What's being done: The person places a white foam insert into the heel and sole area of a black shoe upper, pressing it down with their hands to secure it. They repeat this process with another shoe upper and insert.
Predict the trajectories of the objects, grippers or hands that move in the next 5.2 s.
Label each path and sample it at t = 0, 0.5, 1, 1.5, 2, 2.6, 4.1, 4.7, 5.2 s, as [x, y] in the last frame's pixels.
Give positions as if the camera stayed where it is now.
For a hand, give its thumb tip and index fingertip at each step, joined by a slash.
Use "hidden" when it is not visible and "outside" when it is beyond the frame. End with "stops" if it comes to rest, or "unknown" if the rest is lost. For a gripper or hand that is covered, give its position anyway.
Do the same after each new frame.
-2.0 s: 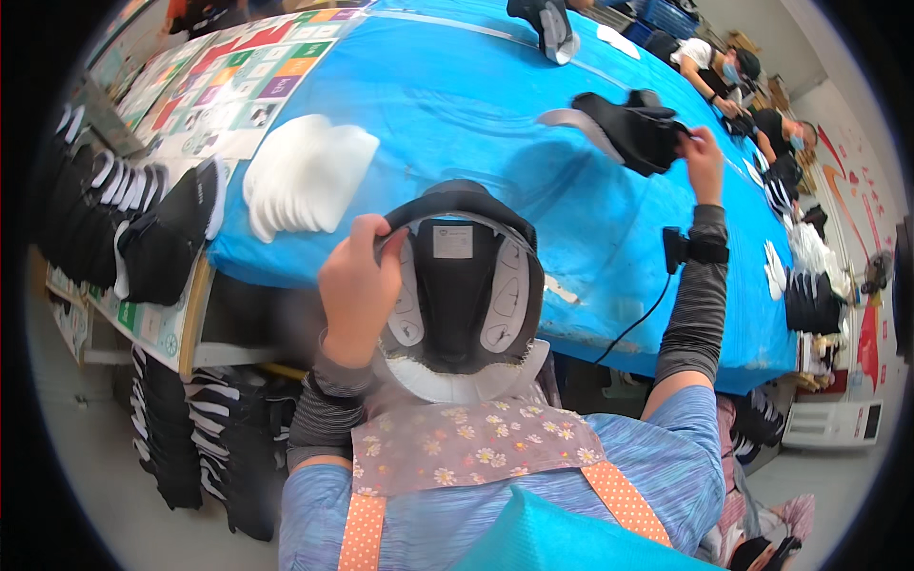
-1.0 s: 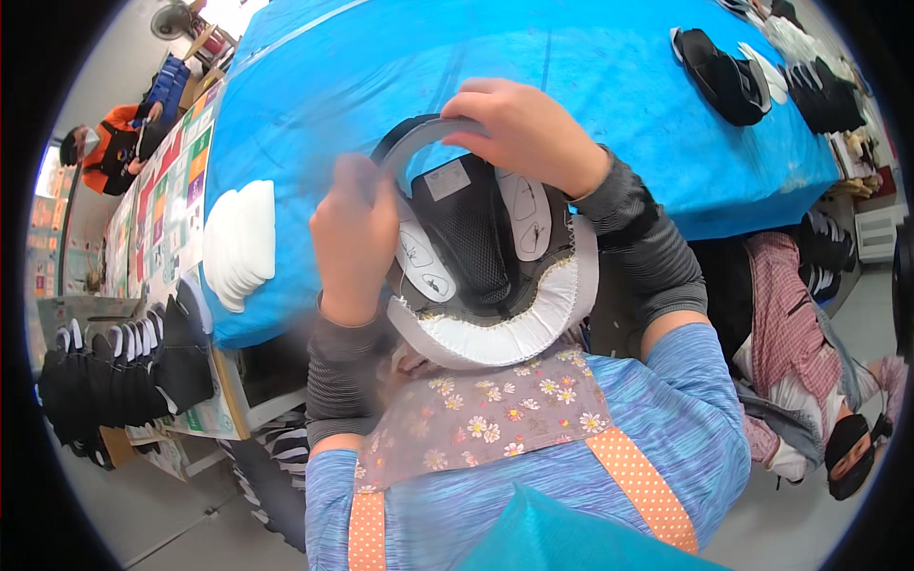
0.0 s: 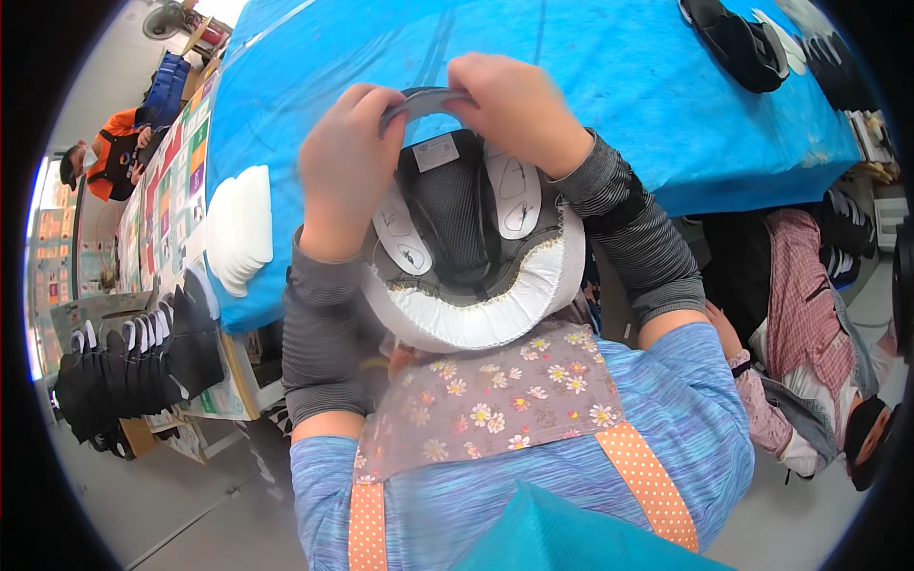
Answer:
black shoe upper: [460, 223] [457, 222] [452, 225] [448, 230] [444, 230] [439, 231] [180, 286] [247, 313] [233, 358]
left hand: [407, 112]/[397, 104] [393, 126]/[373, 123] [377, 143]/[360, 133] [366, 157]/[344, 151] [359, 166]/[331, 167] [368, 148]/[350, 142] [158, 288]/[166, 259] [202, 352]/[195, 330] [219, 385]/[201, 386]
right hand: [448, 103]/[462, 91] [467, 109]/[484, 99] [477, 120]/[496, 113] [485, 126]/[503, 123] [483, 131]/[501, 132] [457, 115]/[465, 108] [206, 348]/[163, 245] [241, 249]/[233, 236] [221, 298]/[226, 301]

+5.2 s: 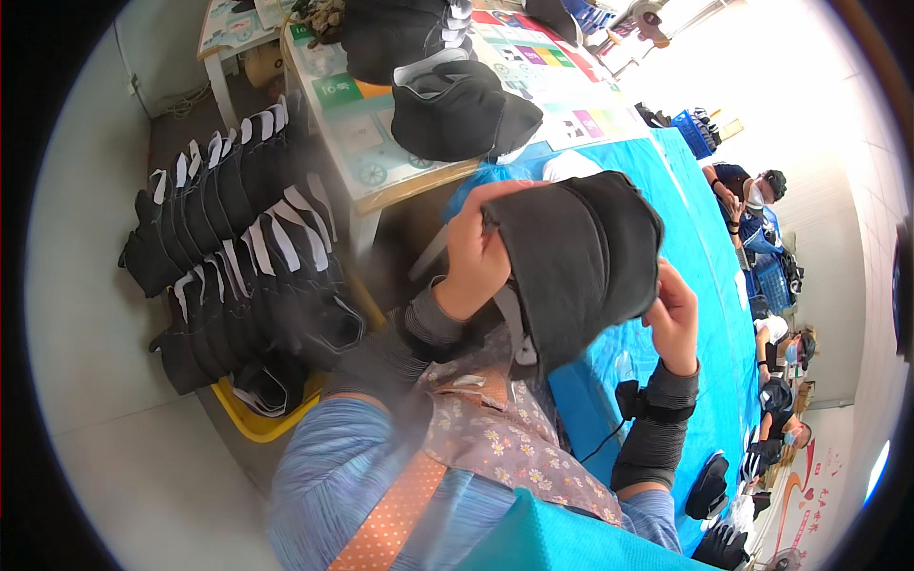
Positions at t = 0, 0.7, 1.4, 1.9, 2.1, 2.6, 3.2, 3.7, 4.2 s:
black shoe upper: [574, 268] [674, 344] [681, 356] [710, 111] [570, 40] [479, 91] [526, 125] [503, 144] [448, 94]
stack of black shoe uppers: [460, 111] [471, 115] [460, 126] [448, 141] [452, 142] [465, 164] [478, 158] [476, 159] [441, 113]
left hand: [512, 211]/[523, 183] [429, 57]/[473, 39] [469, 70]/[475, 36] [405, 79]/[386, 42] [429, 161]/[382, 99] [451, 161]/[422, 108] [458, 68]/[478, 43] [448, 89]/[470, 58] [383, 37]/[406, 14]
right hand: [647, 283]/[630, 274] [686, 386]/[698, 368] [695, 396]/[707, 378] [675, 125]/[672, 97] [580, 46]/[575, 25] [509, 83]/[504, 65] [498, 88]/[552, 72] [489, 100]/[495, 93] [446, 67]/[464, 74]

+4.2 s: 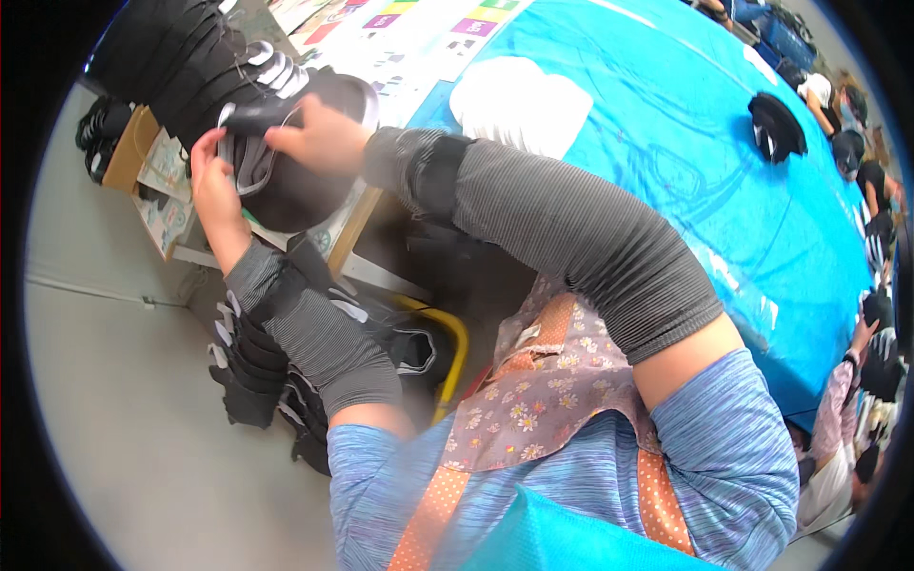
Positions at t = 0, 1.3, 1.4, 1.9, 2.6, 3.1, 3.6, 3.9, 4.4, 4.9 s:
black shoe upper: [293, 160] [288, 163] [246, 190] [286, 170] [303, 156] stops
black shoe upper: [775, 127] [775, 127] [775, 127] [775, 127] [775, 127] [771, 121] [764, 127] [782, 155] [739, 219] [745, 237]
stack of black shoe uppers: [311, 168] [329, 163] [293, 182] [303, 167] [318, 156] stops
left hand: [227, 168]/[225, 135] [358, 114]/[346, 121] [349, 116]/[339, 122] [372, 111]/[361, 122] [588, 151]/[589, 145] [611, 185]/[605, 182] [610, 181]/[605, 179] [609, 184]/[603, 180] [573, 141]/[573, 126] [516, 127]/[501, 100]
right hand: [270, 149]/[304, 122] [639, 324]/[625, 304] [631, 319]/[618, 299] [633, 316]/[624, 293] [734, 284]/[727, 265] [772, 126]/[782, 115] [777, 142]/[779, 124] [770, 165]/[776, 156] [704, 242]/[723, 231] [748, 252]/[765, 248]

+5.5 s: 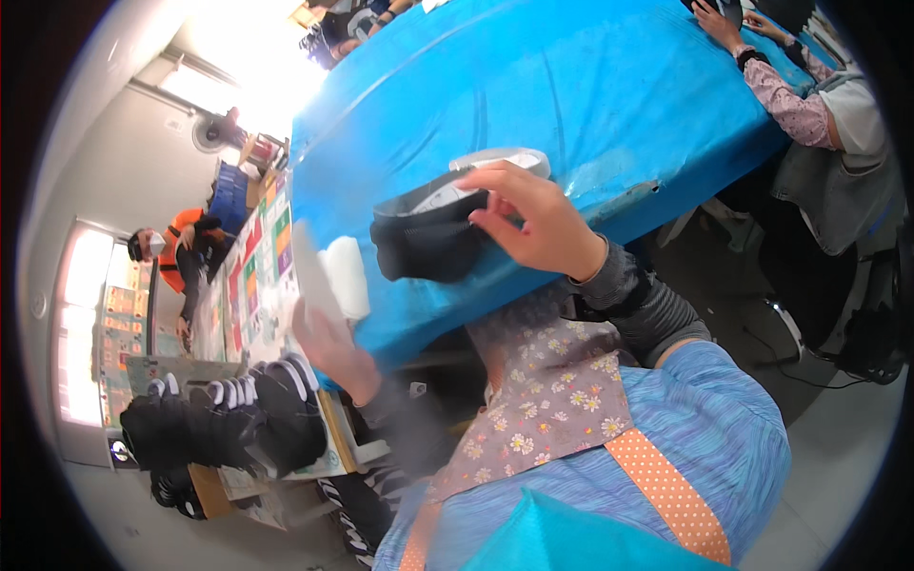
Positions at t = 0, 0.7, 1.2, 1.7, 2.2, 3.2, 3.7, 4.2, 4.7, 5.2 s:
black shoe upper: [443, 221] [444, 216] [444, 216] [444, 216] [444, 216] [459, 296] stops
white foam insert: [317, 283] [420, 301] [397, 296] [400, 290] [434, 244] [393, 276] [396, 259] stops
left hand: [313, 317]/[308, 308] [408, 317]/[374, 287] [397, 308]/[367, 286] [432, 304]/[407, 280] [450, 286]/[404, 264] [367, 265]/[380, 236] [372, 264]/[387, 235] [368, 259]/[385, 236] [393, 260]/[375, 247] [389, 250]/[375, 251]
right hand: [476, 218]/[470, 193] [466, 260]/[469, 260] [424, 364]/[438, 293] [440, 344]/[432, 255] [480, 280]/[472, 196] [438, 322]/[447, 255] [430, 303]/[454, 253] [421, 302]/[447, 250] [413, 311]/[433, 256] [412, 311]/[427, 252]

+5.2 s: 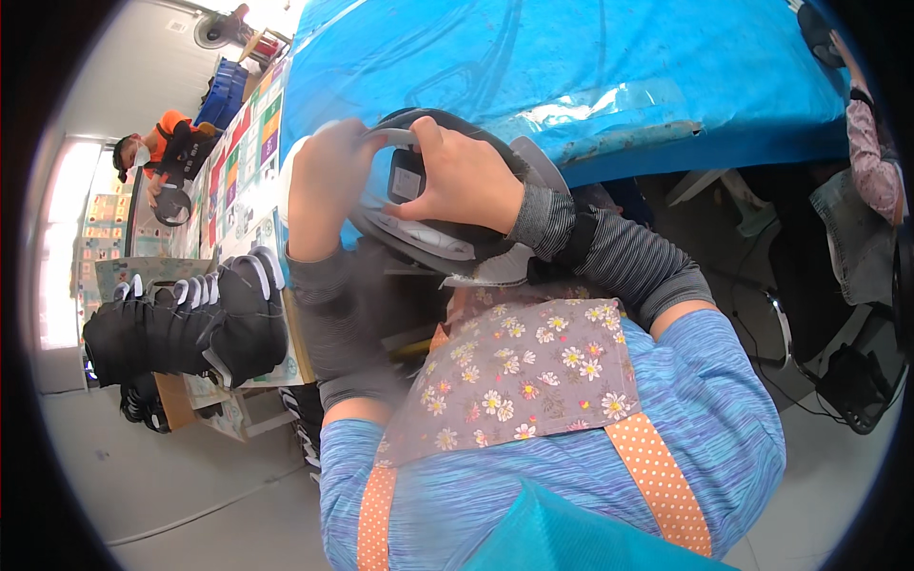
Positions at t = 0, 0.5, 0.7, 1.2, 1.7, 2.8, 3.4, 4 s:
black shoe upper: [446, 197] [447, 191] [439, 191] [429, 200] [428, 197] [445, 179] stops
white foam insert: [383, 140] [386, 129] [380, 131] [368, 146] [364, 152] hidden hidden hidden
left hand: [379, 134]/[363, 136] [388, 148]/[373, 118] [382, 140]/[375, 108] [368, 145]/[355, 136] [380, 144]/[372, 134] [325, 160]/[357, 124] [370, 174]/[359, 129] [361, 186]/[357, 134]
right hand: [395, 207]/[423, 141] [396, 202]/[425, 120] [389, 204]/[416, 124] [382, 221]/[403, 143] [378, 224]/[395, 150] [394, 211]/[372, 190] [410, 195]/[380, 176] [392, 214]/[372, 190]

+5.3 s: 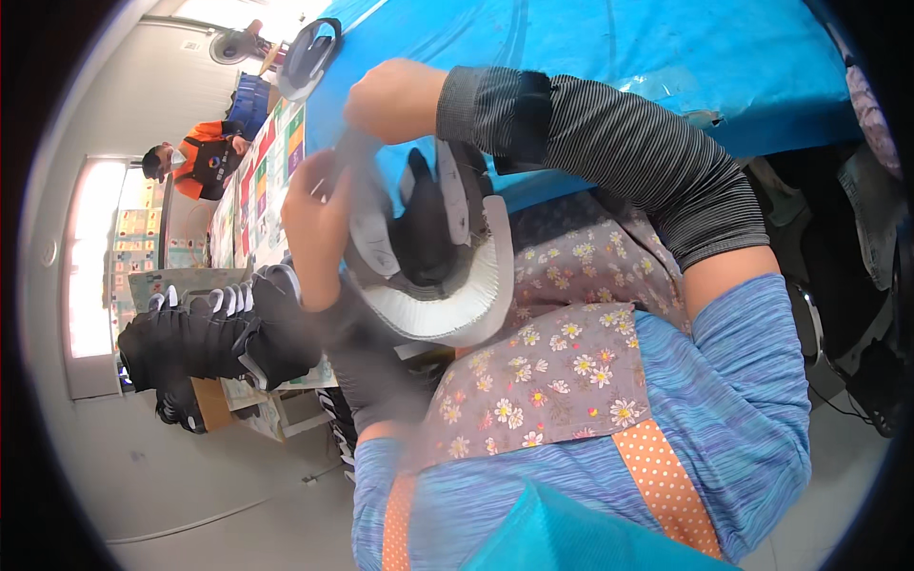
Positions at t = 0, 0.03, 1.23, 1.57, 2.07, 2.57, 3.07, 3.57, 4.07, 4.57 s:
black shoe upper: [424, 236] [428, 235] [455, 242] [459, 241] [461, 235] [466, 236] [469, 230] stops
left hand: [351, 172]/[328, 146] [352, 168]/[329, 142] [392, 160]/[381, 160] [389, 170]/[373, 169] [392, 160]/[380, 162] [403, 148]/[397, 143] [403, 151]/[395, 148] [388, 177]/[382, 175] [384, 190]/[374, 186] [406, 192]/[373, 174]
right hand: [377, 126]/[376, 123] [377, 126]/[376, 122] [420, 134]/[419, 134] [426, 134]/[425, 133] [412, 138]/[410, 133] [415, 135]/[417, 131] [433, 127]/[444, 119] [464, 135]/[470, 128] [480, 130]/[490, 126] [466, 143]/[473, 120]

